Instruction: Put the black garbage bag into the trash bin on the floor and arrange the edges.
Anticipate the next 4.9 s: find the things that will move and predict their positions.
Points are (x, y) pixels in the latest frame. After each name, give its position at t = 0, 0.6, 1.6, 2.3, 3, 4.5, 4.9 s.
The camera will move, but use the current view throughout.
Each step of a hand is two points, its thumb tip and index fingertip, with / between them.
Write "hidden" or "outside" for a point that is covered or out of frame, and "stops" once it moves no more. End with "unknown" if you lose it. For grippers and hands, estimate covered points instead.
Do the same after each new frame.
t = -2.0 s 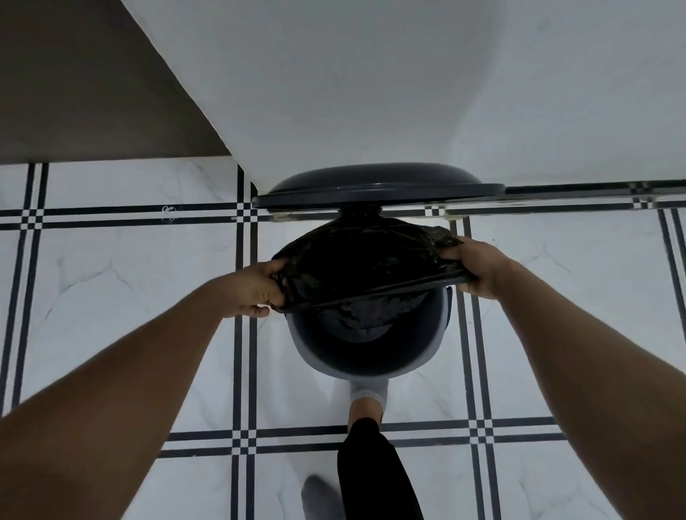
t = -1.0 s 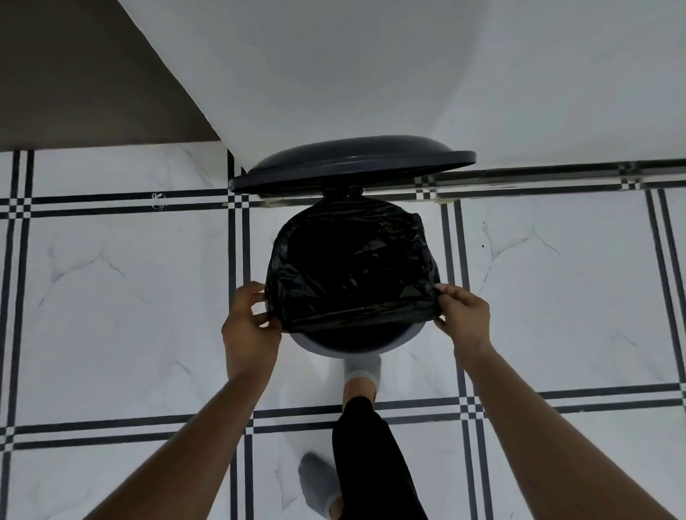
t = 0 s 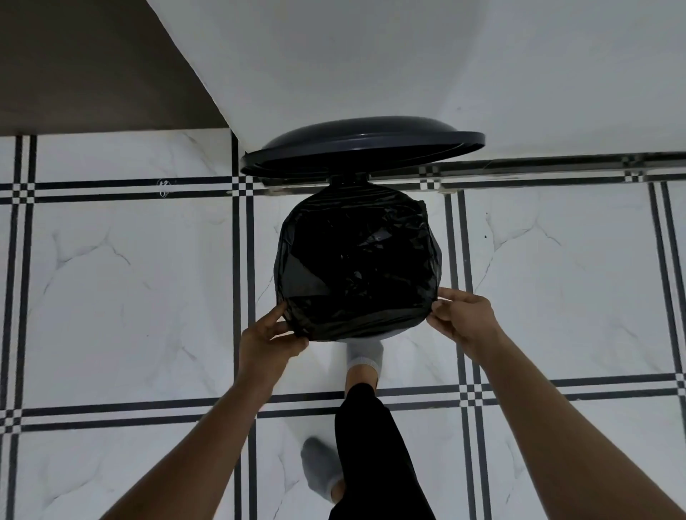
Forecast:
left hand: (307, 341)/(290, 301) (317, 336)/(301, 309) (301, 324)/(296, 308) (278, 294)/(266, 286) (306, 203)/(309, 193) (279, 262)/(280, 262) (282, 278)/(279, 276)
right hand: (435, 310)/(430, 293) (434, 315)/(436, 310) (421, 323)/(413, 304) (440, 278)/(429, 264) (400, 198)/(400, 190) (372, 243)/(364, 235) (346, 280)/(354, 269)

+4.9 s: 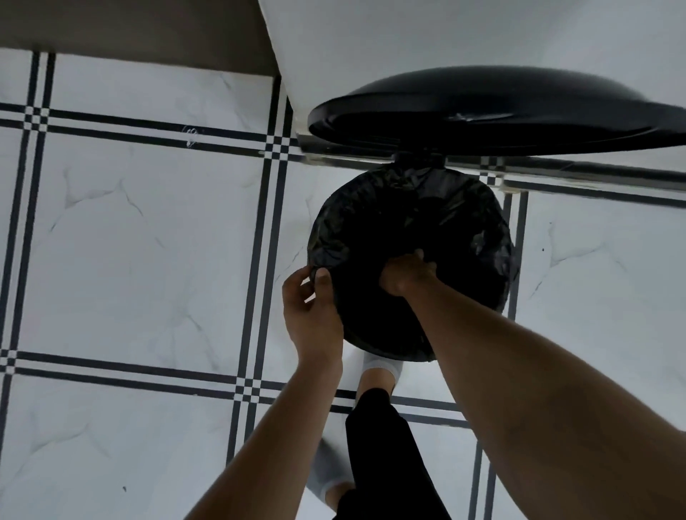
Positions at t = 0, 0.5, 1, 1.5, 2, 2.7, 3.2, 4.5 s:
left hand: (319, 270)/(315, 265) (325, 273)/(328, 272) (325, 275)/(324, 270) (316, 293)/(325, 289) (339, 310)/(345, 305) (316, 304)/(349, 305) (330, 301)/(337, 288) (316, 265)/(324, 269)
right hand: (384, 277)/(393, 265) (404, 268)/(405, 264) (387, 257)/(387, 257) (512, 287)/(512, 278) (504, 301)/(493, 295) (494, 317)/(482, 307) (506, 315)/(497, 300) (516, 285)/(501, 287)

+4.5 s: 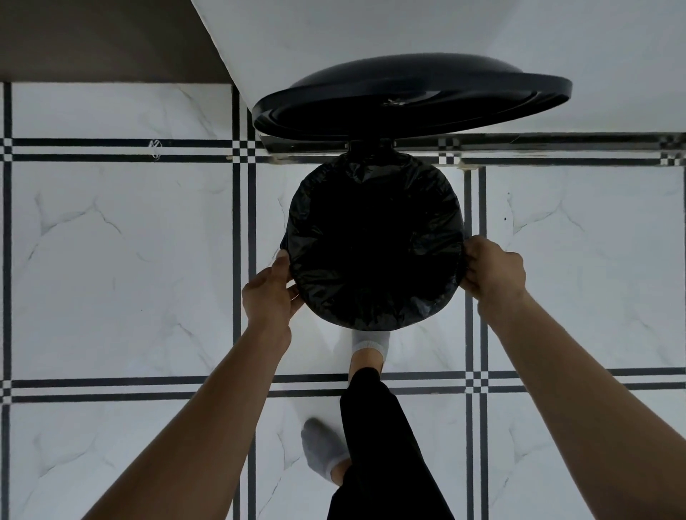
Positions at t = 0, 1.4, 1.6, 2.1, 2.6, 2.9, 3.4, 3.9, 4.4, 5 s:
left hand: (287, 254)/(295, 257) (279, 250)/(303, 257) (278, 251)/(304, 261) (286, 261)/(309, 274) (287, 202)/(295, 221) (285, 186)/(304, 215) (290, 184)/(298, 184) (317, 168)/(316, 188) (312, 181)/(319, 180) (327, 158)/(326, 173)
right hand: (468, 248)/(458, 253) (465, 225)/(435, 253) (468, 234)/(439, 256) (473, 248)/(439, 263) (453, 190)/(455, 188) (449, 162)/(437, 196) (421, 146)/(422, 156) (408, 150)/(411, 165) stops

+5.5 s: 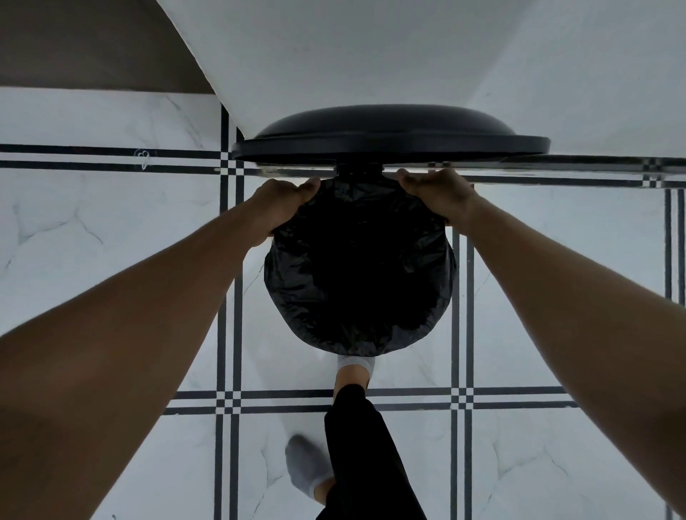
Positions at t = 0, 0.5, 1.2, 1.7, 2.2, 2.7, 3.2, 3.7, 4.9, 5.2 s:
left hand: (322, 174)/(308, 210) (322, 174)/(309, 208) (316, 172)/(294, 216) (318, 176)/(295, 216) (272, 268)/(268, 270) (273, 286)/(286, 286) (282, 297)/(289, 292) (302, 346)/(297, 315) (283, 305)/(265, 288) (278, 305)/(281, 292)
right hand: (399, 168)/(413, 184) (398, 167)/(413, 200) (397, 174)/(399, 186) (401, 168)/(405, 182) (448, 258)/(444, 253) (450, 274)/(440, 280) (448, 287)/(435, 287) (439, 309)/(437, 287) (444, 292)/(434, 285) (439, 296)/(431, 286)

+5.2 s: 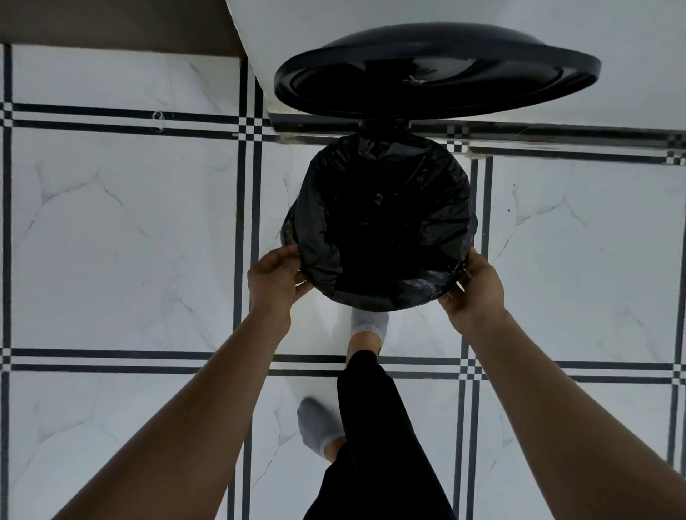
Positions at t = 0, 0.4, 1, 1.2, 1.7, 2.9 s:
black garbage bag: (383, 221) (383, 221) (383, 220) (381, 221) (385, 224) (413, 197)
left hand: (300, 260)/(303, 248) (299, 242)/(304, 247) (293, 234)/(306, 244) (292, 236)/(306, 245) (292, 237)/(299, 247) (417, 43)/outside
right hand: (458, 255)/(449, 247) (458, 255)/(447, 249) (481, 232)/(477, 221) (358, 230)/(352, 223) (370, 233)/(373, 231) (536, 6)/outside

